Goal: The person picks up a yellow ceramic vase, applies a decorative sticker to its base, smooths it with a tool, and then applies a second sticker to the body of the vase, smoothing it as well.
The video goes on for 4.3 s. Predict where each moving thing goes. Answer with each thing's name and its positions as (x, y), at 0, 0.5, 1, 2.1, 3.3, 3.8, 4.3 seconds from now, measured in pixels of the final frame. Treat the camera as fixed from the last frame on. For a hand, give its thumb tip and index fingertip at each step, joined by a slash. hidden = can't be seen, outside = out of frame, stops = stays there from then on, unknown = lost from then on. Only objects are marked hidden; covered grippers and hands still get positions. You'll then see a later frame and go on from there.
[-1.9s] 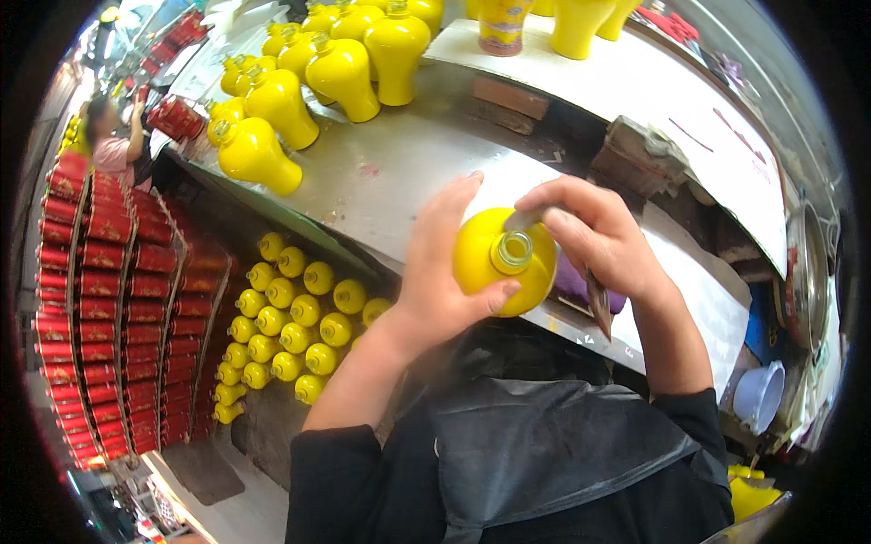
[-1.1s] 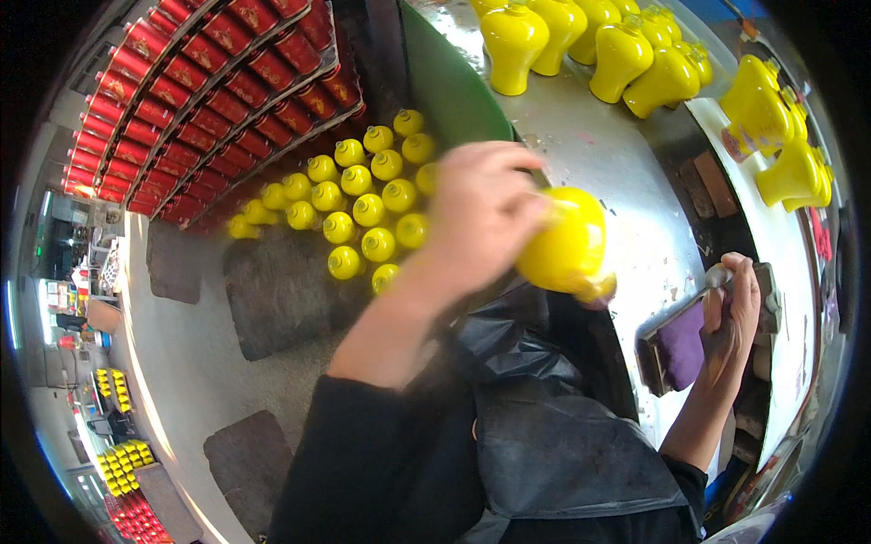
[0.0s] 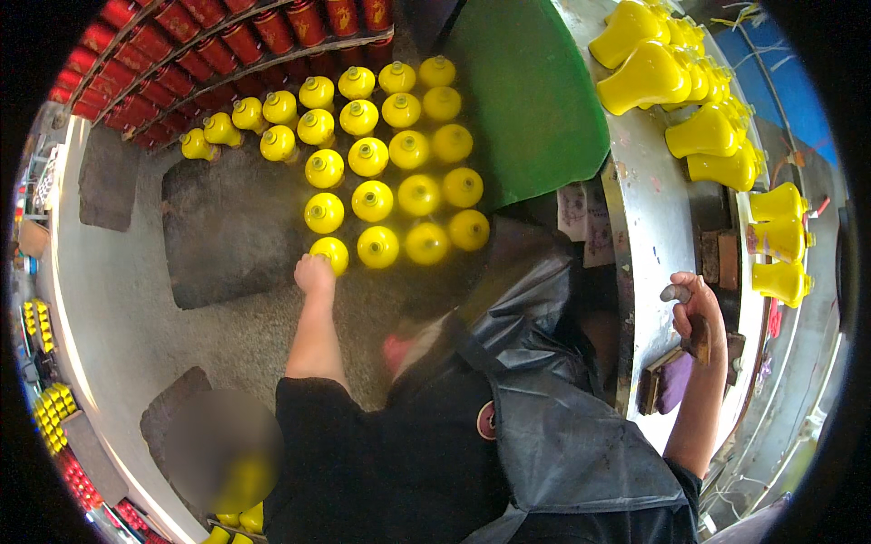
yellow ceramic vase: (642, 78) (642, 78) (642, 78) (642, 78) (642, 78) (642, 78) (700, 175)
brown scraper card: (698, 339) (689, 326) (688, 334) (690, 383) (672, 385) (655, 375) (649, 416)
left hand: (327, 260)/(321, 262) (330, 263)/(325, 265) (325, 261)/(321, 263) (357, 163)/(356, 160) (356, 163)/(352, 159) (665, 61)/(667, 37) (726, 162)/(731, 156)
right hand: (702, 277)/(675, 278) (686, 266)/(664, 269) (688, 275)/(667, 277) (702, 336)/(684, 334) (694, 338)/(669, 338) (677, 347)/(658, 348) (666, 389)/(657, 389)

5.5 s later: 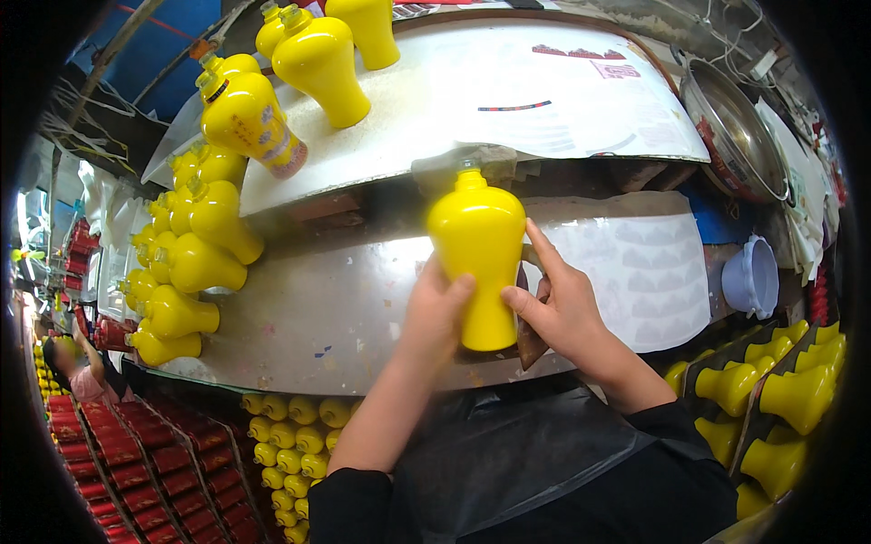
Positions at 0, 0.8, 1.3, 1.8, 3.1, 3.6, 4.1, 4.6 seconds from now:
yellow ceramic vase: (479, 256) (482, 257) (485, 248) (468, 241) (467, 237) (460, 235) stops
brown scraper card: (532, 340) (539, 327) (552, 335) hidden (584, 365) (692, 342) (642, 313) (749, 304)
white cover sheet: (636, 275) (636, 275) (636, 275) (617, 278) (624, 268) (668, 248) (664, 239) (717, 232)
left hand: (471, 269)/(461, 232) (483, 273)/(452, 228) (489, 277)/(451, 225) (476, 267)/(454, 228) (473, 261)/(453, 224) (466, 261)/(450, 224) (463, 256)/(439, 216) (460, 262)/(429, 218)
right hand: (506, 293)/(529, 219) (513, 287)/(527, 215) (530, 289)/(530, 244) (584, 351)/(584, 340) (571, 325)/(579, 328) (712, 306)/(713, 306) (644, 271)/(653, 268) (765, 254)/(764, 245)

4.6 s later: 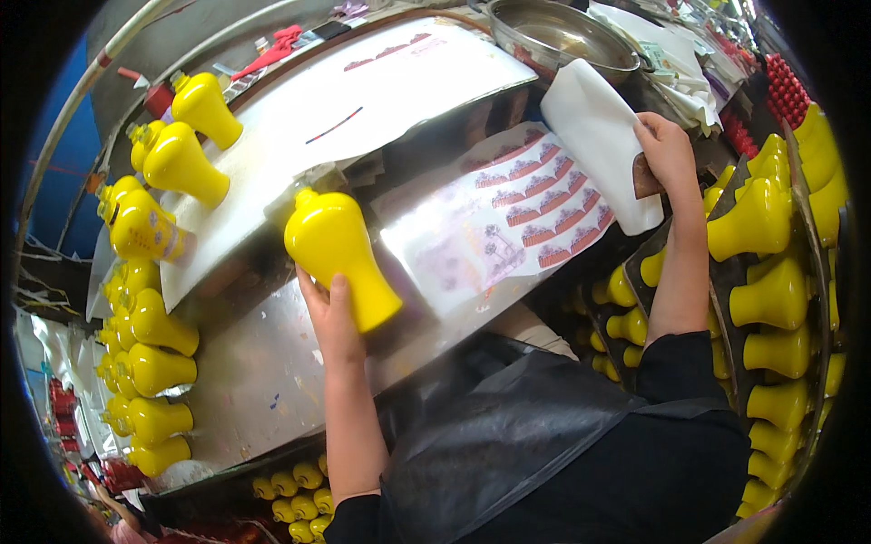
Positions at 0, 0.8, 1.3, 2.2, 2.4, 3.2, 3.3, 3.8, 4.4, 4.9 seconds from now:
yellow ceramic vase: (339, 257) (338, 268) (336, 269) (334, 261) (339, 262) (350, 270) (352, 271) (357, 273) (357, 270) (326, 250)
brown scraper card: (646, 177) (695, 63) (644, 164) (638, 168) (641, 171) (453, 97) (439, 93) (431, 82) (397, 76) (408, 134)
white cover sheet: (599, 139) (673, 23) (643, 40) stops
red patterned decal strip: (386, 52) (386, 52) (386, 52) (386, 52) (386, 52) (386, 52) (386, 52) (367, 71) (358, 70) (327, 160)
left hand: (340, 274)/(306, 251) (336, 287)/(305, 264) (333, 291)/(305, 267) (333, 282)/(304, 260) (340, 285)/(301, 261) (364, 302)/(331, 267) (366, 302)/(331, 269) (371, 300)/(334, 276) (374, 299)/(332, 271) (361, 198)/(299, 175)
right hand: (636, 125)/(634, 119) (706, 48)/(706, 45) (642, 142)/(650, 150) (631, 133)/(638, 143) (624, 139)/(631, 146) (422, 67)/(421, 59) (417, 64)/(416, 58) (404, 66)/(396, 67) (359, 60)/(366, 57) (315, 124)/(336, 125)

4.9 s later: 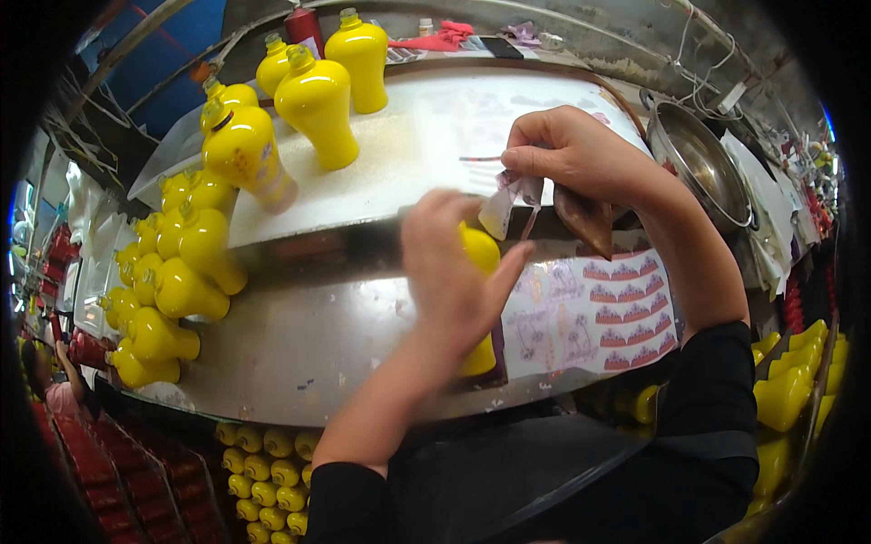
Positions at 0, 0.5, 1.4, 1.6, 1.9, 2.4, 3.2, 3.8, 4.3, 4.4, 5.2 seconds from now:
yellow ceramic vase: (478, 265) (478, 265) (478, 265) (478, 265) (478, 265) (478, 265) (478, 265) (478, 265) (478, 265) (478, 265) (458, 290)
brown scraper card: (585, 220) (582, 359) (594, 377) (605, 380) (593, 374) (572, 379) (547, 383) (541, 400) (537, 400) (559, 401) (539, 380)
red patterned decal strip: (506, 204) (476, 325) (482, 345) (480, 354) (470, 346) (467, 358) (475, 357) (476, 356) (481, 357) (483, 358) (474, 354)
left hand: (513, 253)/(474, 203) (442, 315)/(442, 306) (424, 336)/(435, 334) (433, 349)/(435, 326) (440, 357)/(438, 337) (407, 355)/(412, 360) (411, 367)/(418, 354) (458, 372)/(470, 365) (461, 376)/(477, 372) (461, 375)/(471, 367) (440, 345)/(420, 312)
right hand: (508, 160)/(519, 169) (517, 329)/(519, 318) (520, 349)/(512, 344) (533, 353)/(521, 347) (536, 331)/(531, 324) (537, 346)/(517, 333) (542, 339)/(527, 321) (519, 363)/(513, 337) (506, 362)/(506, 341) (513, 367)/(514, 349) (503, 328)/(499, 288)

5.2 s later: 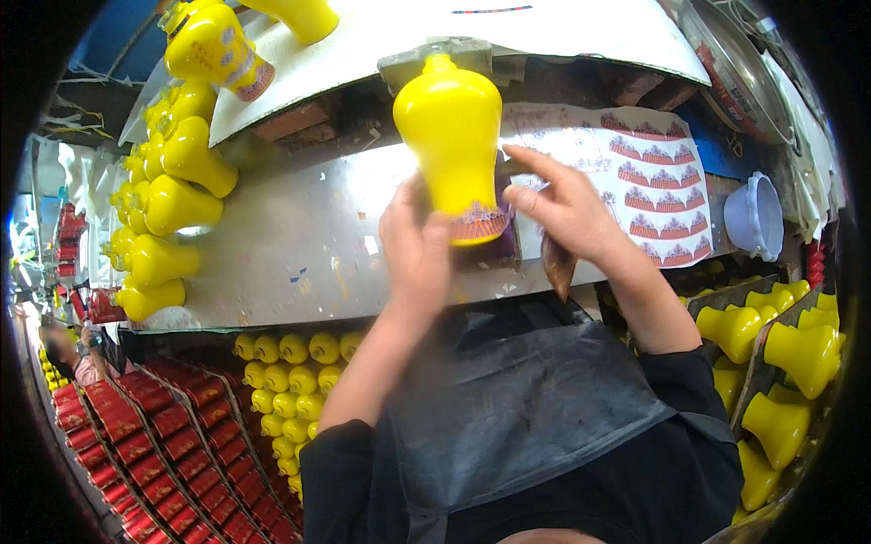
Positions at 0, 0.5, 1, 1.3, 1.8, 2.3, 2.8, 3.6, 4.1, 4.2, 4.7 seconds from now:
brown scraper card: (558, 264) (533, 278) (535, 279) (557, 203) (539, 131) (552, 236) (545, 278) (538, 289) stops
left hand: (438, 216)/(416, 180) (445, 221)/(425, 181) (455, 224)/(430, 183) (466, 225)/(432, 188) (476, 233)/(433, 186) (480, 258)/(430, 185) (470, 225)/(428, 173) (458, 219)/(428, 174) (458, 216)/(425, 172) (460, 217)/(426, 173) (462, 223)/(423, 177)
right hand: (514, 197)/(510, 153) (486, 222)/(499, 144) (493, 225)/(502, 152) (528, 129)/(514, 98) (493, 81)/(459, 62) (503, 172)/(506, 113) (490, 226)/(505, 152) (484, 220)/(497, 156) (488, 212)/(498, 155) (487, 214)/(498, 157) (488, 219)/(498, 160)

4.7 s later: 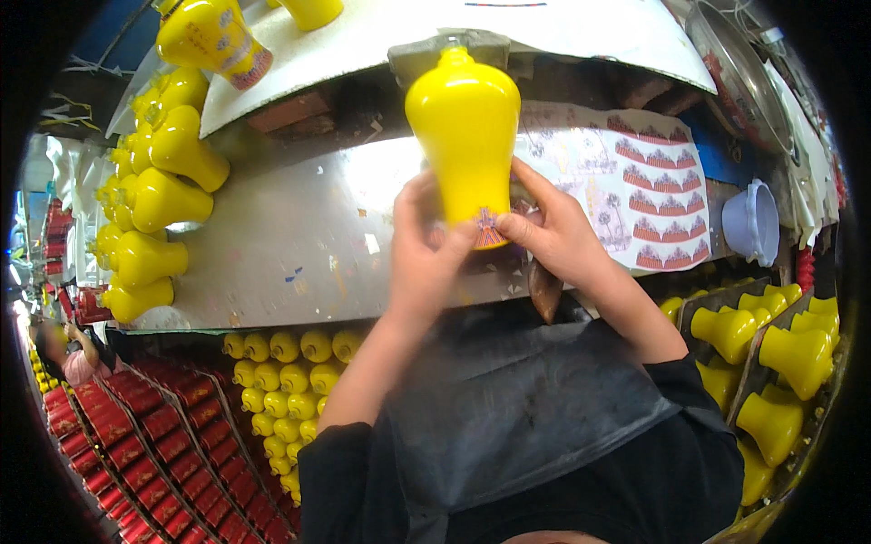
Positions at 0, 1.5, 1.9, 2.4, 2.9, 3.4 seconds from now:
brown scraper card: (546, 290) (545, 290) (549, 186) (510, 250) (538, 276) (539, 282)
right hand: (498, 219)/(506, 158) (500, 224)/(509, 163) (556, 172)/(540, 154) (539, 248)/(535, 239) (490, 220)/(496, 168) (494, 224)/(502, 167)

